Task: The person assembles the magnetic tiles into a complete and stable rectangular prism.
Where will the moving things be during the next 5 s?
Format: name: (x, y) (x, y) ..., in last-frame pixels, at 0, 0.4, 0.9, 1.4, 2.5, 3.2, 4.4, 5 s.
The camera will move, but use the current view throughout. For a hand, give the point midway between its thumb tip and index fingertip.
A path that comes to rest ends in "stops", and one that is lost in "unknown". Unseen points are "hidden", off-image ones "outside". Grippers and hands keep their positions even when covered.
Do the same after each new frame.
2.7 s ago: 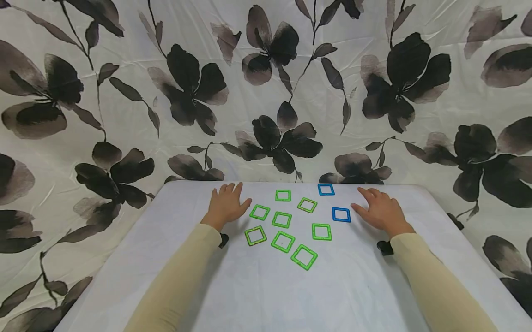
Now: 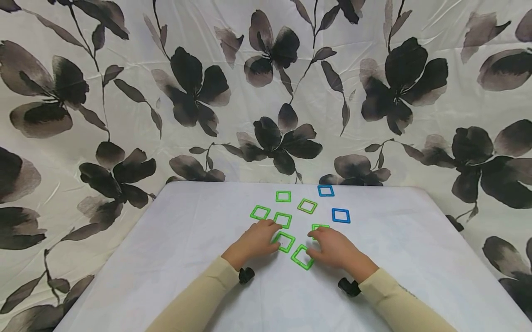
green square magnetic tile: (303, 257) (303, 257) (304, 255) (304, 254) (304, 246) stops
left hand: (273, 233) (278, 237) (281, 241) (282, 242) (280, 248) (281, 249) (258, 235) (255, 237)
right hand: (299, 242) (294, 248) (291, 254) (291, 252) (291, 246) stops

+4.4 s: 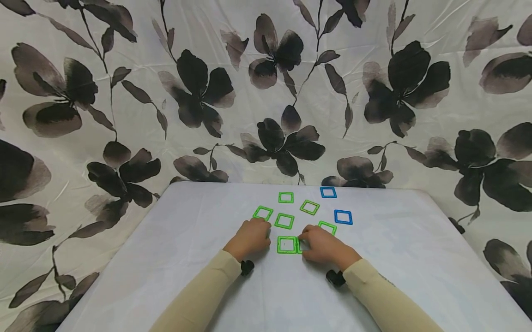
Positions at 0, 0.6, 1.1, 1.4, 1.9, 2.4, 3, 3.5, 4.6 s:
green and red square magnetic tile: hidden (259, 234) (259, 234) (262, 234) (266, 233) (268, 233) (270, 235) stops

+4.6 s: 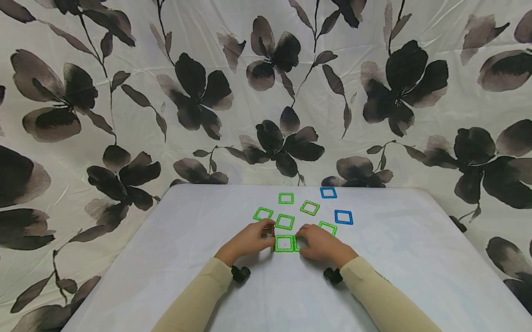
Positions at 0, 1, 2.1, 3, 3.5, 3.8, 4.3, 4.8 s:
green square magnetic tile: (327, 230) hidden (326, 231) (325, 230) (324, 230) (323, 229) (319, 229) (312, 228)
right hand: (289, 243) (297, 235) (314, 233) (315, 234) (313, 231) (313, 229) (310, 224) (306, 224)

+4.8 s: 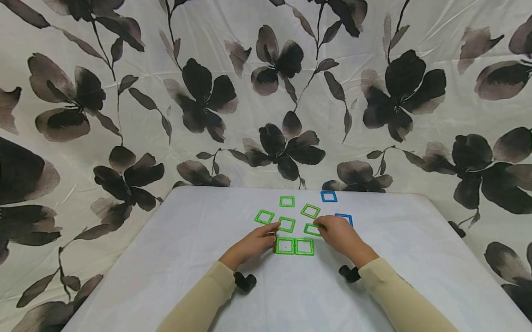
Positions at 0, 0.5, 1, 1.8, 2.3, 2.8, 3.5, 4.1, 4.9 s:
green square magnetic tile: (313, 230) (307, 234) (300, 240) (289, 247) stops
right hand: (307, 226) (300, 229) (292, 234) (281, 239) (279, 240) (277, 240) (277, 240) (279, 240) (299, 228)

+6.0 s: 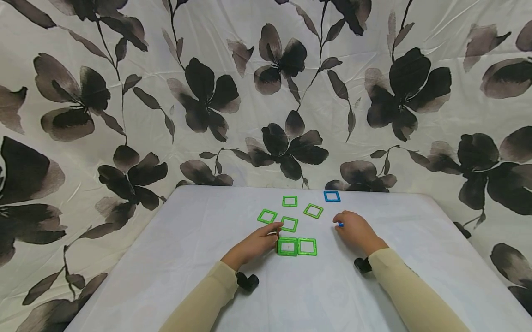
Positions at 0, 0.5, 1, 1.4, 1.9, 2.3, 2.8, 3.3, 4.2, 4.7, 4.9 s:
blue square magnetic tile: (347, 220) (347, 221) (347, 220) (347, 222) (347, 222) (343, 224) (341, 225) (335, 227) (325, 234) (319, 241) (318, 244)
right hand: (326, 224) (334, 224) (337, 225) (338, 228) (337, 228) (333, 226) (330, 223) (326, 223) (317, 228) (311, 233) (309, 236)

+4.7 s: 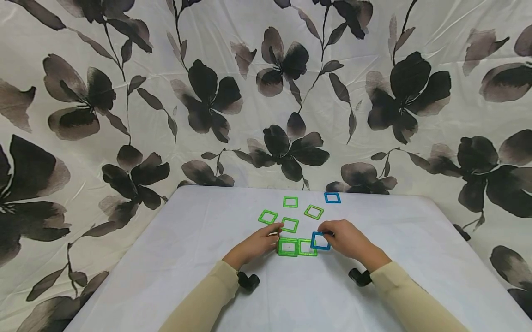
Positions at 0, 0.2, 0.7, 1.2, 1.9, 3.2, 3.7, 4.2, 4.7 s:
green square magnetic tile: (288, 246) (288, 246) (288, 246) (288, 246) (288, 246) (288, 246) (293, 245) (297, 243) (303, 241)
green square magnetic tile: (308, 247) (308, 247) (308, 247) (308, 247) (308, 247) (308, 247) (311, 249) (314, 251) (317, 253)
green and red square magnetic tile: (278, 241) (278, 241) (279, 241) (279, 240) (279, 241) (279, 240) (284, 236) (289, 232) (298, 231)
green square magnetic tile: (288, 249) (288, 249) (288, 249) (288, 249) (288, 249) (288, 249) (291, 246) (293, 245) (296, 241)
blue square magnetic tile: (320, 241) (318, 244) (315, 249) (311, 250) (309, 250) (308, 249) (311, 250) (311, 253) (309, 255)
left hand: (274, 229) (274, 228) (274, 229) (274, 229) (274, 229) (275, 229) (278, 226) (281, 226) (288, 222)
right hand: (311, 234) (309, 237) (306, 242) (302, 244) (299, 242) (299, 242) (303, 242) (303, 246) (302, 251)

